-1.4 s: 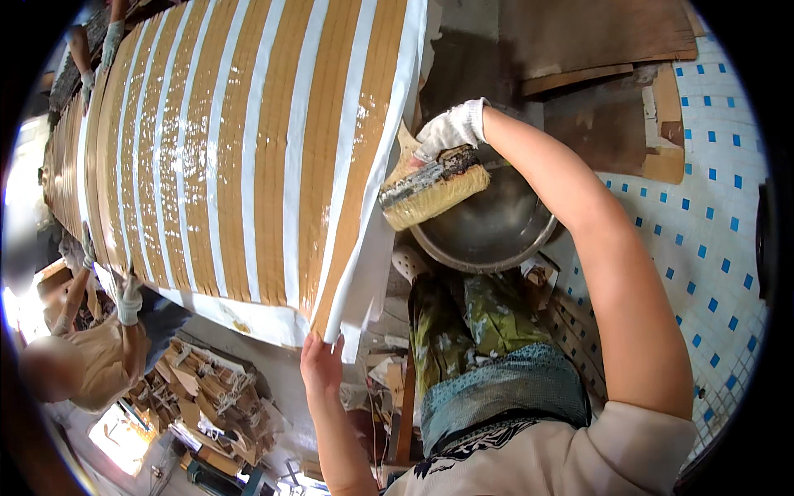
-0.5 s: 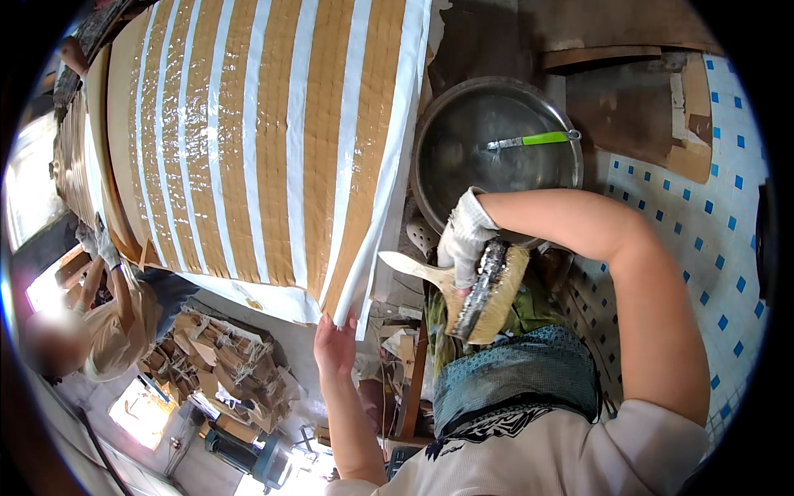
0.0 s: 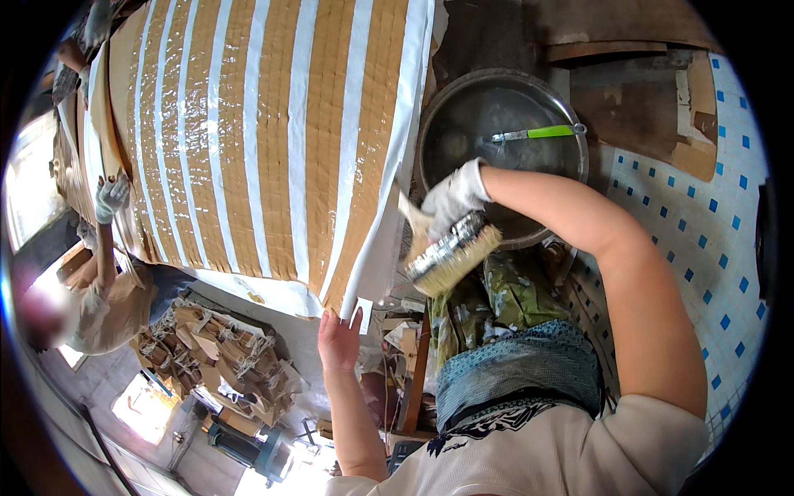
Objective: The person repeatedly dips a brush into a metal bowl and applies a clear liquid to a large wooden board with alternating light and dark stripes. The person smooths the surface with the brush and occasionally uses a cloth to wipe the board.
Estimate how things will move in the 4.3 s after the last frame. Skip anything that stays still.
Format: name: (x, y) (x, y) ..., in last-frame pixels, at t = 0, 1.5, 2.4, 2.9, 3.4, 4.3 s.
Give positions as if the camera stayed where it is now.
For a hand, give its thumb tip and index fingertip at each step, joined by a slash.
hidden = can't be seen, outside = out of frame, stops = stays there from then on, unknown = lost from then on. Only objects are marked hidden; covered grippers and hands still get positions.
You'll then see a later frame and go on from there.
wide wooden-handled brush: (444, 244) (584, 157) (640, 155) (263, 363) (221, 413) (170, 389)
large metal bowl: (502, 157) (506, 160) (479, 280) (313, 415) (285, 469) (177, 431)
left hand: (329, 312)/(332, 296) (426, 184)/(420, 172) (395, 331)/(376, 288) (324, 464)/(308, 443) (328, 466)/(322, 459) (229, 433)/(226, 426)
right hand: (434, 250)/(436, 235) (602, 154)/(586, 148) (690, 164)/(649, 128) (238, 398)/(245, 341) (207, 418)/(211, 408) (165, 387)/(168, 385)

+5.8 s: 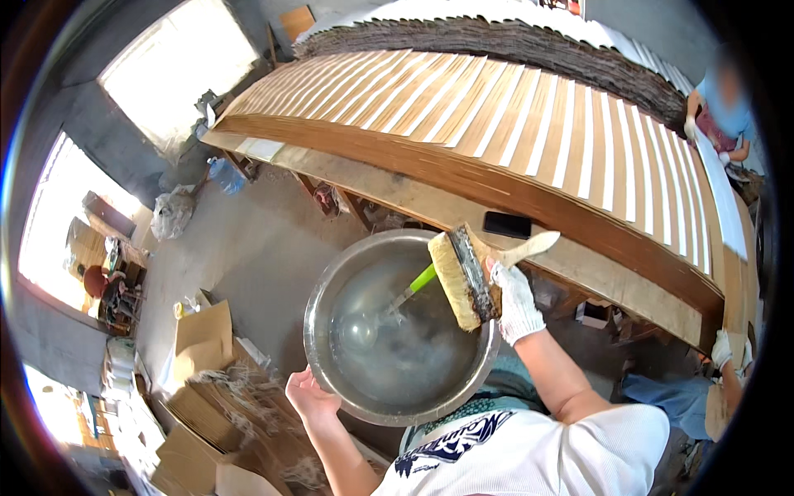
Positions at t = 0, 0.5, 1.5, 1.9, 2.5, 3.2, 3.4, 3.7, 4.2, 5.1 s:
wide wooden-handled brush: (473, 273) (403, 161) (513, 102) (570, 120) (406, 104) (418, 126) stops
large metal bowl: (401, 327) (336, 185) (426, 90) (486, 94) stops
left hand: (308, 368)/(315, 353) (260, 200)/(271, 194) (386, 76)/(397, 74) (448, 77)/(453, 76) (379, 118)/(381, 124) (368, 118)/(373, 112) (373, 119)/(379, 109) (382, 123)/(385, 110) stops
right hand: (493, 258)/(484, 254) (412, 149)/(409, 153) (518, 92)/(521, 101) (576, 113)/(579, 123) (409, 113)/(408, 99) (386, 116)/(398, 120) (385, 116)/(397, 123) (387, 121)/(393, 132) (384, 110)/(388, 125) (386, 119)/(387, 129)

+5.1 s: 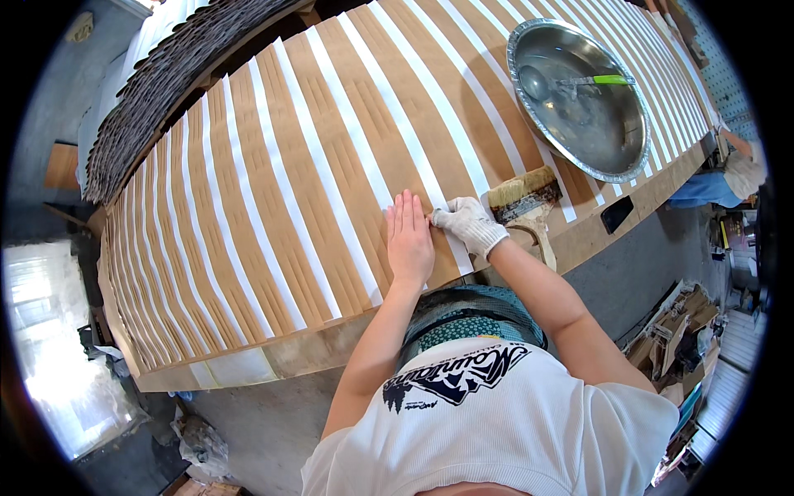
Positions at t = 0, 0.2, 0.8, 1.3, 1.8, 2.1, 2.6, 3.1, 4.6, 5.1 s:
left hand: (426, 220)/(416, 198) (427, 220)/(418, 197) (393, 230)/(382, 207) (394, 238)/(387, 210) (395, 237)/(390, 206) (396, 238)/(392, 207) (397, 238)/(385, 213) (354, 273)/(337, 253) (361, 277)/(348, 255) (324, 287)/(311, 267)
right hand: (434, 216)/(439, 225) (436, 215)/(442, 226) (411, 222)/(416, 221) (402, 224)/(412, 220) (401, 223)/(412, 217) (402, 222)/(413, 217) (414, 219)/(424, 209) (380, 254)/(388, 239) (362, 259)/(370, 253) (338, 273)/(350, 264)

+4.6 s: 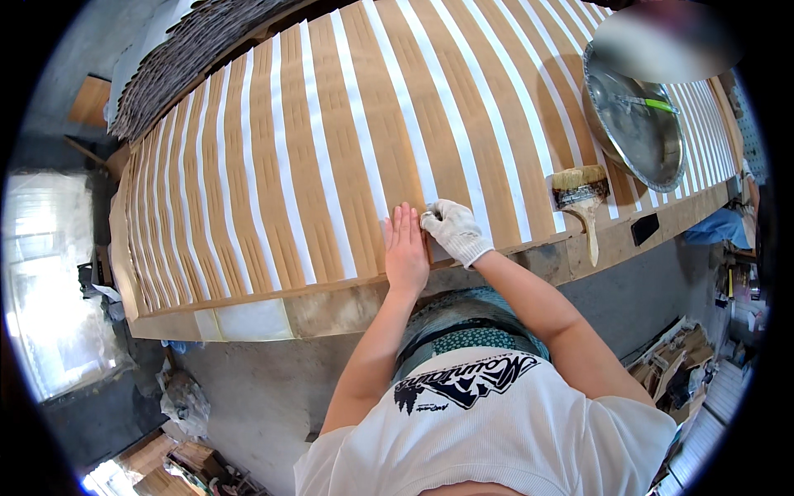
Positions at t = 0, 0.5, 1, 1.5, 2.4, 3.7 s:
left hand: (420, 235)/(413, 210) (382, 238)/(373, 215) (385, 240)/(381, 216) (391, 238)/(386, 214) (347, 238)/(341, 216) (356, 240)/(348, 217)
right hand: (426, 216)/(432, 214) (403, 224)/(412, 219) (399, 228)/(405, 226) (402, 225)/(410, 226) (357, 222)/(370, 216) (361, 221)/(373, 218)

